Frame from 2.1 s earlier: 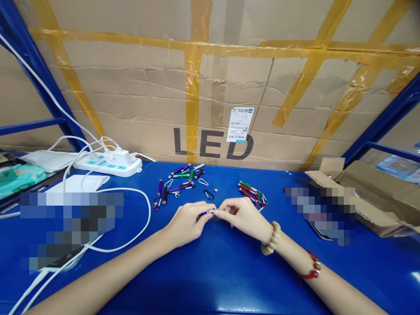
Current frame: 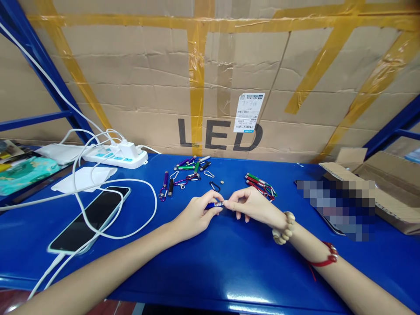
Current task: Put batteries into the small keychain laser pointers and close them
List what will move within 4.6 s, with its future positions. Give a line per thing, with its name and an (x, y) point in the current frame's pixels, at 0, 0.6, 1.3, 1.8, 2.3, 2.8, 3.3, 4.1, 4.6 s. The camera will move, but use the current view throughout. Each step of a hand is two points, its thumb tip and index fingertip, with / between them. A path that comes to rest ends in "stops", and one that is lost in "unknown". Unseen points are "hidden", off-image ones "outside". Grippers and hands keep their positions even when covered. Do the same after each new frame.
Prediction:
blue keychain laser pointer: (216, 205) (219, 206) (222, 220) (208, 208) (201, 190) (205, 195) (203, 189) (209, 196) (211, 208)
left hand: (222, 207)/(224, 204) (222, 209)/(226, 205) (223, 223)/(223, 209) (212, 215)/(214, 199) (205, 193)/(205, 185) (209, 201)/(208, 192) (205, 194)/(207, 187) (212, 199)/(211, 200) (213, 211)/(214, 211)
right hand: (221, 204)/(225, 210) (239, 188)/(247, 194) (190, 190)/(184, 188) (188, 185)/(186, 183) (221, 194)/(223, 189) (217, 190)/(217, 190) (212, 195)/(213, 190) (215, 196)/(214, 191) (215, 210)/(217, 214)

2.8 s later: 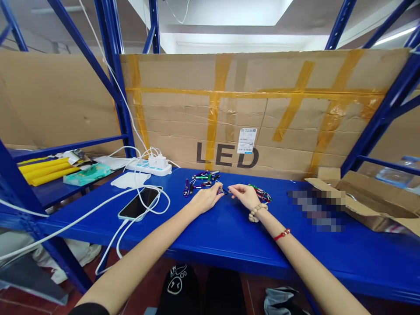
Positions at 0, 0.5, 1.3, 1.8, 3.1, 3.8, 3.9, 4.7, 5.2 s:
blue keychain laser pointer: (220, 191) (218, 188) (222, 192) (224, 199) (225, 193) (231, 196) (231, 197) (230, 204) (229, 203)
left hand: (222, 195)/(222, 189) (220, 190)/(220, 186) (225, 193)/(224, 195) (225, 202)/(226, 203) (226, 195)/(229, 195) (231, 198)/(234, 196) (231, 198)/(233, 197) (229, 207)/(229, 207) (230, 205)/(229, 205)
right hand: (228, 187)/(227, 190) (225, 188)/(225, 188) (227, 188)/(226, 188) (227, 198)/(228, 204) (228, 194)/(229, 192) (235, 197)/(235, 197) (235, 198)/(236, 199) (235, 201)/(234, 207) (235, 201)/(236, 206)

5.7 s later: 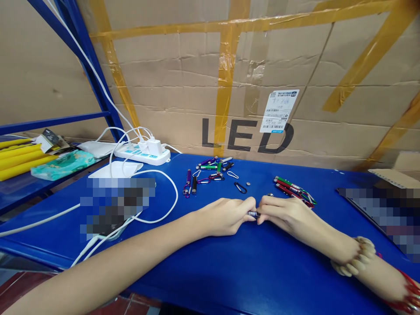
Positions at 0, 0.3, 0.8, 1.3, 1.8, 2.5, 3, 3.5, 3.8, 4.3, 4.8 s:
blue keychain laser pointer: (252, 214) (253, 208) (254, 201) (253, 210) (254, 209) (251, 203) (245, 190) (272, 234) (264, 218) (261, 217) (246, 199)
end cap with red carabiner: hidden hidden hidden hidden hidden hidden hidden (210, 177) (210, 177) (237, 171) (266, 190)
left hand: (250, 218)/(247, 217) (251, 212)/(248, 213) (254, 205)/(257, 202) (253, 213)/(252, 215) (254, 214)/(254, 215) (254, 206)/(255, 206) (253, 197)/(252, 192) (278, 246)/(272, 231) (269, 232)/(263, 219) (268, 226)/(262, 218) (256, 199)/(252, 205)
right hand: (261, 215)/(259, 222) (256, 209)/(262, 223) (258, 202)/(265, 218) (257, 209)/(262, 222) (255, 208)/(263, 228) (255, 202)/(265, 220) (256, 196)/(268, 213) (243, 181)/(243, 184) (218, 176)/(214, 176) (234, 175)/(230, 169) (268, 184)/(262, 176)

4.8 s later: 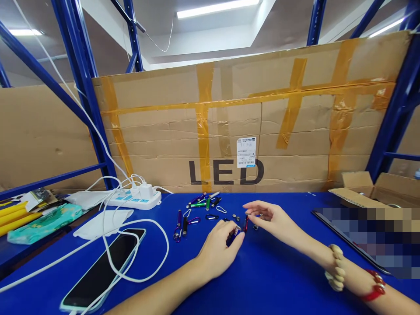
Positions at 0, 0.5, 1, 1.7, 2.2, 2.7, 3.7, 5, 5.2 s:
blue keychain laser pointer: (232, 234) (231, 226) (223, 231) (251, 257) (247, 256) (244, 253) (242, 255) (228, 221) (231, 224)
end cap with red carabiner: (246, 223) (240, 224) (237, 227) hidden hidden hidden hidden hidden hidden
left hand: (241, 233)/(239, 241) (235, 228)/(239, 229) (233, 220)/(234, 239) (262, 268)/(247, 280) (254, 269)/(244, 277) (248, 269)/(237, 275) (246, 272)/(232, 277) (234, 223)/(236, 212) (236, 224)/(241, 218)
right hand: (247, 216)/(242, 209) (239, 225)/(236, 219) (242, 227)/(239, 215) (236, 210)/(231, 202) (213, 206)/(211, 203) (191, 211)/(184, 206) (185, 212)/(187, 212) (239, 218)/(236, 215) (238, 219)/(236, 217)

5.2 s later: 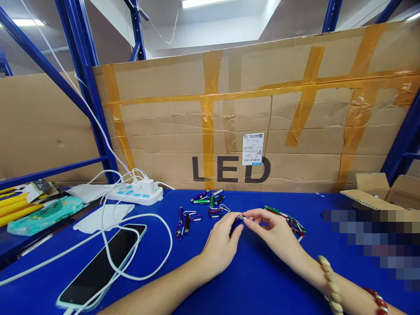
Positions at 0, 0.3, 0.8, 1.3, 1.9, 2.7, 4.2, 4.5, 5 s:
blue keychain laser pointer: (236, 223) (236, 222) (237, 223) (237, 223) (237, 222) (232, 224) (242, 225) (246, 229) (254, 246)
left hand: (242, 224)/(248, 217) (242, 224)/(247, 218) (242, 226)/(246, 223) (242, 226)/(246, 224) (242, 226)/(245, 224) (241, 226)/(237, 226) (245, 227)/(251, 227) (249, 234)/(253, 237) (253, 250)/(255, 252)
right hand: (245, 218)/(241, 216) (244, 218)/(242, 216) (242, 220)/(240, 218) (241, 222)/(240, 218) (242, 221)/(239, 218) (244, 219)/(238, 215) (250, 220)/(248, 223) (252, 230)/(252, 231) (257, 247)/(264, 256)

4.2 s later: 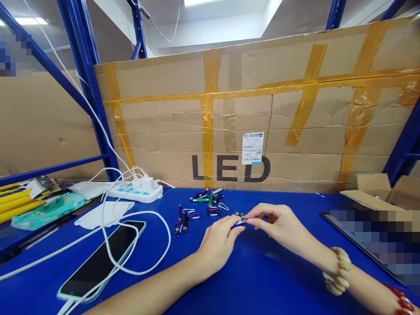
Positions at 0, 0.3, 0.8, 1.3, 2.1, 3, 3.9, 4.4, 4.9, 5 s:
blue keychain laser pointer: (240, 223) (243, 228) (250, 244) (248, 236) (249, 241) (241, 231) (244, 243) (244, 250) (240, 240) (241, 241)
left hand: (242, 225)/(249, 225) (246, 232)/(250, 235) (250, 248)/(251, 250) (246, 240)/(249, 239) (244, 245)/(246, 245) (243, 234)/(247, 231) (246, 249)/(246, 244) (248, 259)/(248, 251) (247, 246)/(245, 243) (247, 246)/(245, 241)
right hand: (247, 219)/(245, 221) (249, 229)/(250, 230) (253, 245)/(260, 254) (249, 237)/(257, 251) (248, 240)/(256, 256) (248, 230)/(249, 230) (246, 248)/(254, 247) (247, 255)/(253, 262) (246, 235)/(253, 252) (246, 235)/(253, 252)

